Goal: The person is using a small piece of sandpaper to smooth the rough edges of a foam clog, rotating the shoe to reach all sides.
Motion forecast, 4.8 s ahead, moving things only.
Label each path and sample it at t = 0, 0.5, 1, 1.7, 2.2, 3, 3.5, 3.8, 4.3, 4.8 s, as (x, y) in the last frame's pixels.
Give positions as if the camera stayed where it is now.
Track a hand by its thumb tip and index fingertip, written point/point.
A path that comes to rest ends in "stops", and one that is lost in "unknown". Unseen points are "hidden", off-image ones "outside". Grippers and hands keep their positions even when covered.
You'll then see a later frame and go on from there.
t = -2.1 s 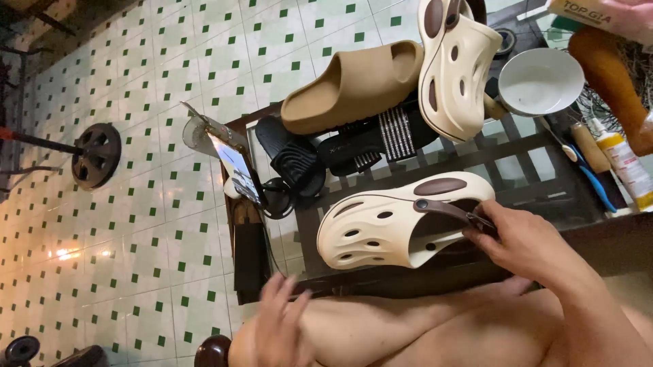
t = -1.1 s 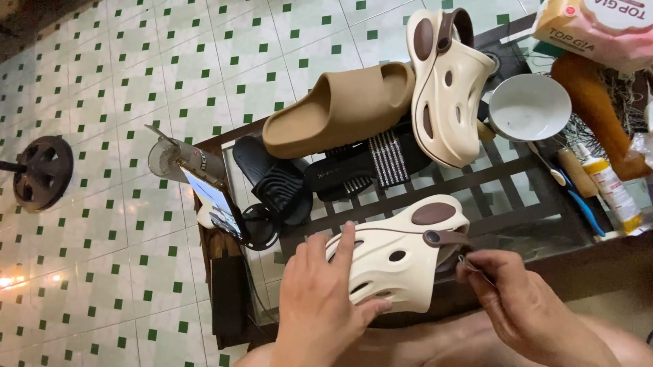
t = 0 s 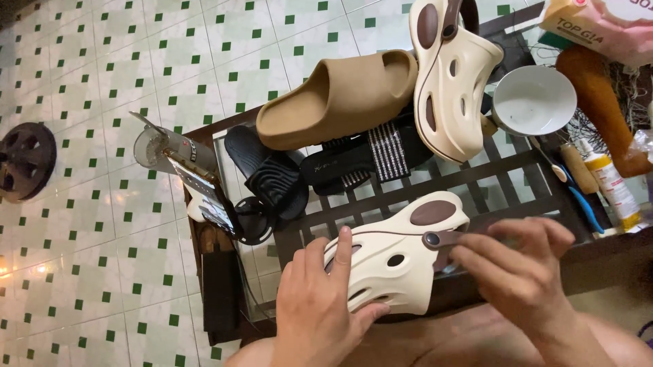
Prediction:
cream foam clog with brown strap: (396, 255) (396, 258) (397, 259) (396, 260) (398, 260) (399, 260) (400, 260) (410, 264) (434, 248) (424, 245)
small brown sandpaper strip with blue backing: (464, 243) (441, 289) (445, 263) (432, 275) (443, 268) (441, 275) (425, 293) (461, 267) (459, 273) (466, 265)
left hand: (388, 308)/(345, 231) (387, 310)/(347, 235) (392, 312)/(347, 237) (394, 311)/(347, 239) (398, 313)/(346, 241) (401, 311)/(347, 243) (385, 320)/(350, 243) (409, 308)/(362, 245) (432, 293)/(397, 244) (422, 292)/(379, 238)
right hand: (464, 249)/(456, 254) (423, 320)/(424, 310) (441, 287)/(437, 268) (430, 294)/(428, 278) (452, 273)/(446, 268) (410, 328)/(445, 274) (410, 320)/(408, 300) (482, 265)/(466, 266) (467, 274)/(461, 266) (503, 256)/(474, 264)

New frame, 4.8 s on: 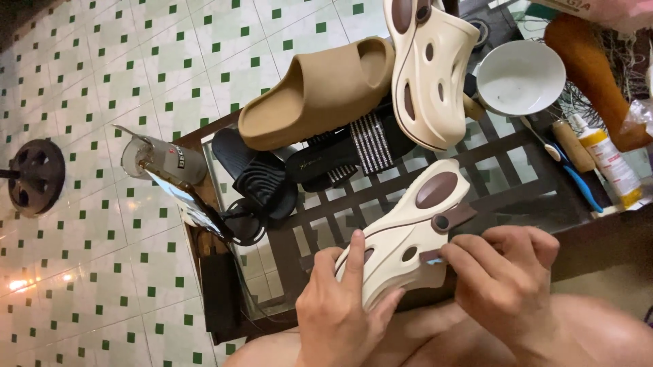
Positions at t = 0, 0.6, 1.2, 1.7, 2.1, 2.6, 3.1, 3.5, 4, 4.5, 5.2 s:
cream foam clog with brown strap: (402, 238) (400, 236) (397, 233) (391, 243) (392, 247) (390, 249) (393, 251) (401, 252) stops
small brown sandpaper strip with blue backing: (441, 256) (402, 280) (441, 244) (415, 278) (398, 290) (403, 268) (413, 279) (412, 283) (399, 287) (416, 260) (407, 269)
left hand: (402, 285)/(355, 233) (383, 293)/(351, 230) (399, 283)/(346, 228) (383, 311)/(331, 241) (379, 313)/(331, 241) (395, 310)/(332, 244) (394, 311)/(347, 244) (393, 314)/(361, 245) (385, 312)/(360, 246) (398, 310)/(363, 245) (396, 311)/(360, 247)
right hand: (476, 245)/(450, 255) (411, 280)/(407, 272) (458, 232)/(445, 244) (415, 319)/(407, 286) (389, 321)/(386, 304) (403, 272)/(404, 264) (426, 274)/(418, 274) (422, 288)/(421, 276) (404, 318)/(395, 291) (428, 254)/(420, 253) (424, 266)/(410, 261)

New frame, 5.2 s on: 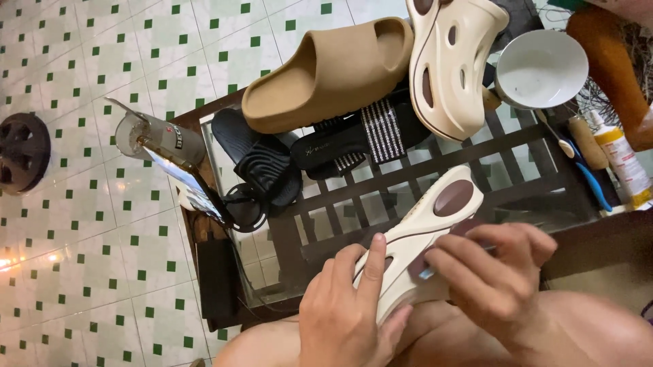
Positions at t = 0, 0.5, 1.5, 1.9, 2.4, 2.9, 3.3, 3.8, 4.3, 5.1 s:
cream foam clog with brown strap: (416, 247) (417, 249) (412, 242) (386, 261) (418, 258) (412, 259) (416, 263) (419, 262) (416, 259) (408, 257)
small brown sandpaper strip with blue backing: (428, 262) (519, 212) (410, 276) (371, 295) (434, 315) (422, 297) (425, 303) (440, 296) (457, 257) (451, 246)
left hand: (408, 304)/(377, 238) (406, 295)/(372, 234) (395, 293)/(355, 243) (379, 323)/(306, 277) (418, 301)/(364, 241) (408, 315)/(348, 257) (411, 319)/(353, 262) (406, 312)/(358, 267) (411, 315)/(355, 264) (402, 309)/(345, 257)
right hand: (449, 259)/(431, 254) (560, 213)/(522, 211) (425, 274)/(416, 270) (396, 288)/(390, 287) (467, 344)/(435, 302) outside/(403, 312) outside/(405, 318) (473, 326)/(439, 292) (481, 240)/(462, 250) (468, 228)/(459, 241)

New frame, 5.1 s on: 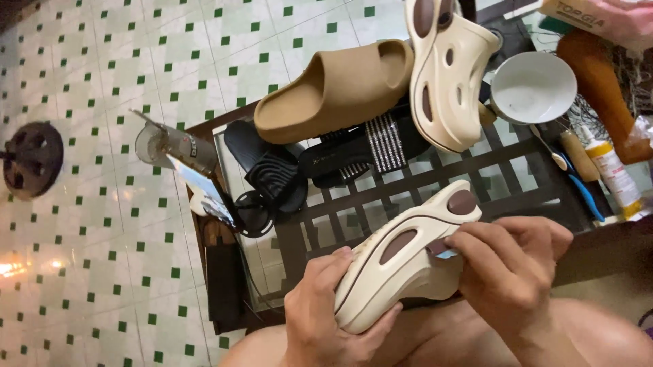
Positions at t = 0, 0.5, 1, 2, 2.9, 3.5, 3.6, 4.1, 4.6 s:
small brown sandpaper strip with blue backing: (443, 247) (425, 297) (439, 256) (407, 301) (424, 267) (397, 291) (417, 271) (433, 253) (437, 274)
left hand: (399, 305)/(347, 256) (397, 306)/(351, 257) (400, 303)/(342, 251) (399, 304)/(390, 304) (399, 301)/(338, 250) (406, 297)/(351, 260) (406, 300)/(352, 262) (402, 302)/(358, 263) (383, 295)/(372, 268)
right hand: (457, 231)/(450, 243) (444, 317)/(418, 289) (475, 251)/(446, 248) (425, 294)/(412, 287) (455, 249)/(437, 246) (421, 268)/(413, 265) (443, 245)/(429, 249) (458, 236)/(443, 231) (449, 265)/(435, 261)

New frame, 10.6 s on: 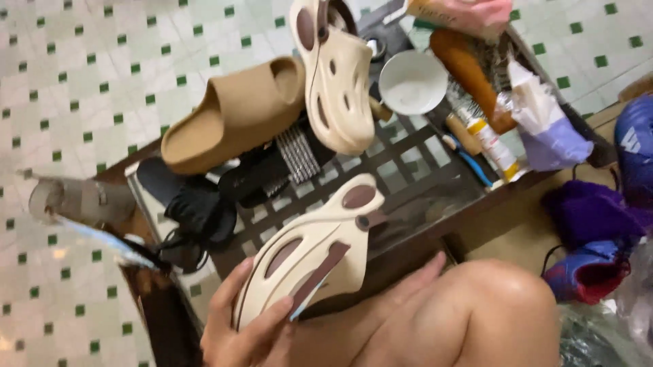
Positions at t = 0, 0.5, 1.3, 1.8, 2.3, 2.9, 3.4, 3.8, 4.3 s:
cream foam clog with brown strap: (306, 257) (305, 254) (297, 257) (294, 255) (305, 254) (302, 254) (296, 259) (296, 259) (289, 266)
small brown sandpaper strip with blue backing: (318, 277) (316, 278) (299, 290) (287, 299) (291, 288) (301, 279) (318, 259) (325, 253) (311, 265)
left hand: (288, 315)/(291, 302) (285, 309)/(288, 298) (287, 312)/(286, 310) (278, 302)/(273, 293) (291, 306)/(252, 279) (298, 306)/(248, 279) (296, 306)/(243, 280) (295, 307)/(241, 281) (291, 309)/(239, 285)

